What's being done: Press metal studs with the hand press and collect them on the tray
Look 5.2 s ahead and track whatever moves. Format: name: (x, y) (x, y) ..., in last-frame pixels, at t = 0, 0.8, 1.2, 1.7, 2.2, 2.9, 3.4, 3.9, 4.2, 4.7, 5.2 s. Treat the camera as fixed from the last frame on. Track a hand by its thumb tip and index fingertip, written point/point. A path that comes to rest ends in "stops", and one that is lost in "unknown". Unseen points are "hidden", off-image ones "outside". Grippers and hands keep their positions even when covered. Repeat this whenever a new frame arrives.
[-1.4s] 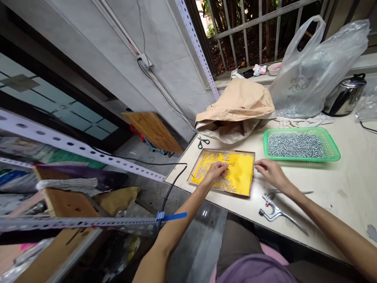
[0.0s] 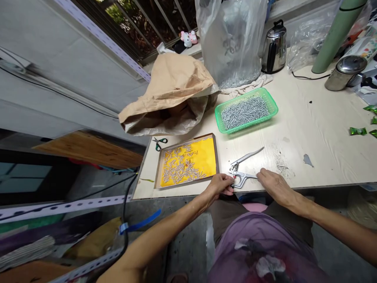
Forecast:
silver hand press pliers: (242, 174) (243, 174) (244, 173) (251, 169) (252, 169) (243, 170) (243, 171) (243, 171) (246, 171) (251, 171) (251, 170)
left hand: (237, 180)/(234, 182) (237, 182)/(234, 183) (236, 179)/(234, 180) (257, 176)/(257, 167) (258, 172)/(256, 171) (259, 184)/(264, 182) (226, 159)/(229, 156) (192, 153)/(195, 157) (190, 155)/(193, 158) (246, 174)/(241, 178) (247, 177)/(241, 182)
right hand: (264, 180)/(259, 184) (260, 180)/(252, 155) (260, 175)/(258, 165) (261, 177)/(261, 168) (260, 172)/(260, 170) (235, 172)/(238, 174) (226, 117)/(225, 117) (254, 168)/(249, 168) (266, 175)/(260, 176) (270, 172)/(268, 176) (272, 174)/(268, 177)

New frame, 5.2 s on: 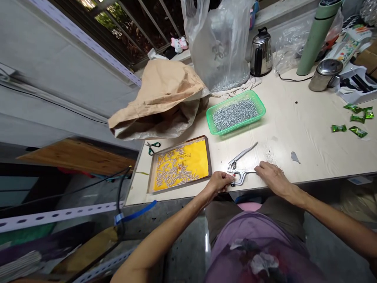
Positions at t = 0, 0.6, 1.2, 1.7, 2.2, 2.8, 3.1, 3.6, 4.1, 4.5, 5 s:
silver hand press pliers: (242, 170) (242, 169) (251, 165) (248, 164) (241, 167) (235, 168) (235, 168) (240, 167) stops
left hand: (239, 177)/(233, 182) (235, 178)/(231, 184) (252, 173)/(253, 156) (252, 164)/(252, 167) (262, 181)/(267, 173) (190, 161)/(194, 160) (180, 157)/(184, 158) (233, 169)/(232, 171) (233, 172)/(232, 175) stops
right hand: (262, 172)/(259, 175) (254, 172)/(248, 155) (260, 173)/(257, 159) (257, 163)/(258, 164) (255, 145)/(256, 146) (224, 131)/(223, 132) (232, 133)/(231, 128) (260, 170)/(259, 169) (261, 172)/(260, 176) (261, 174)/(259, 175) (254, 173)/(250, 150)

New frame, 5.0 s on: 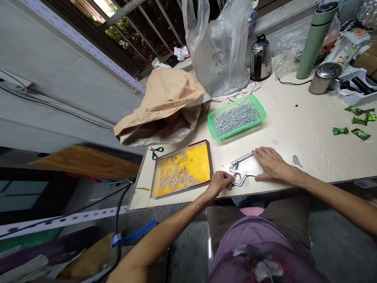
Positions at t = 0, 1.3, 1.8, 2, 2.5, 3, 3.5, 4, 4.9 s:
silver hand press pliers: (243, 171) (251, 168) (239, 170) (236, 170) (232, 172) (238, 171) (240, 170) (240, 171) (247, 168)
small metal stud: hidden hidden hidden hidden hidden (227, 169) (232, 174) (231, 176) hidden
left hand: (233, 178)/(233, 182) (256, 172)/(256, 170) (257, 183)/(264, 179) (256, 191)/(263, 189) (186, 169)/(188, 173) (223, 170)/(226, 171) (231, 172)/(231, 175) (232, 176)/(230, 181) (252, 177)/(253, 165)
right hand: (255, 177)/(250, 153) (259, 173)/(258, 165) (242, 161)/(242, 164) (228, 172)/(231, 175) (222, 123)/(221, 119) (258, 175)/(256, 172) (258, 179)/(256, 180) (254, 182)/(252, 168) (257, 174)/(251, 161)

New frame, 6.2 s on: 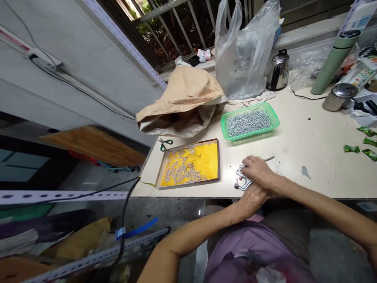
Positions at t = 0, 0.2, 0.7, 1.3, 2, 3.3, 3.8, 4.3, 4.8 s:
silver hand press pliers: (246, 177) (245, 176) (247, 177) (247, 177) (249, 176) (250, 175) (257, 177) (248, 174) (245, 176)
left hand: (269, 198)/(274, 193) (253, 203)/(256, 196) (189, 162)/(191, 166) (189, 166)/(191, 167) (239, 182)/(237, 181) (246, 184)/(246, 180) (260, 180)/(261, 176) (261, 181)/(266, 178) (263, 192)/(268, 190)
right hand: (248, 169)/(247, 171) (236, 178)/(237, 181) (241, 124)/(239, 119) (273, 171)/(270, 174) (264, 182)/(262, 181) (261, 182)/(263, 172) (267, 180)/(265, 176) (265, 177)/(263, 165) unknown

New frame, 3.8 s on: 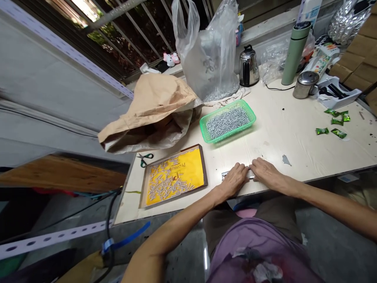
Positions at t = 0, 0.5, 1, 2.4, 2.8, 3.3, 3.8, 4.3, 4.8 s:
silver hand press pliers: (243, 174) (234, 173) (231, 176) (233, 175) stops
left hand: (248, 177)/(248, 172) (247, 177)/(252, 173) (251, 187)/(257, 184) (226, 180)/(227, 182) (226, 182)/(226, 185) (228, 183)/(223, 187) (232, 182)/(225, 186) (232, 183)/(225, 186) (231, 187)/(224, 189)
right hand: (254, 175)/(252, 171) (251, 172)/(248, 161) unknown

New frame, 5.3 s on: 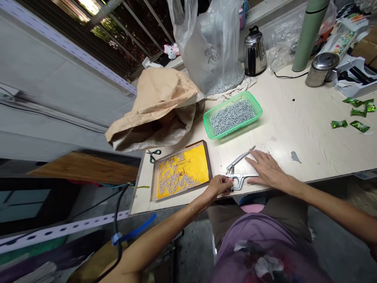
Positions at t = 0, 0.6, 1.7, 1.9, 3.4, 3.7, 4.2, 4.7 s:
silver hand press pliers: (240, 174) (240, 173) (245, 167) (245, 166) (226, 172) (229, 172) (232, 170) (235, 171)
small metal stud: hidden hidden hidden hidden hidden hidden (206, 170) (226, 174)
left hand: (236, 185)/(230, 186) (236, 184)/(230, 185) (250, 168)/(248, 169) (251, 172)/(253, 163) (184, 175)/(185, 176) (179, 175)/(179, 177) (207, 172)/(205, 171) (227, 172)/(226, 176)
right hand: (247, 178)/(246, 160) (253, 175)/(246, 154) (254, 166)/(255, 167) (255, 169)/(254, 160) (222, 137)/(219, 132) (241, 167)/(239, 167) (247, 175)/(247, 177) (251, 173)/(252, 178)

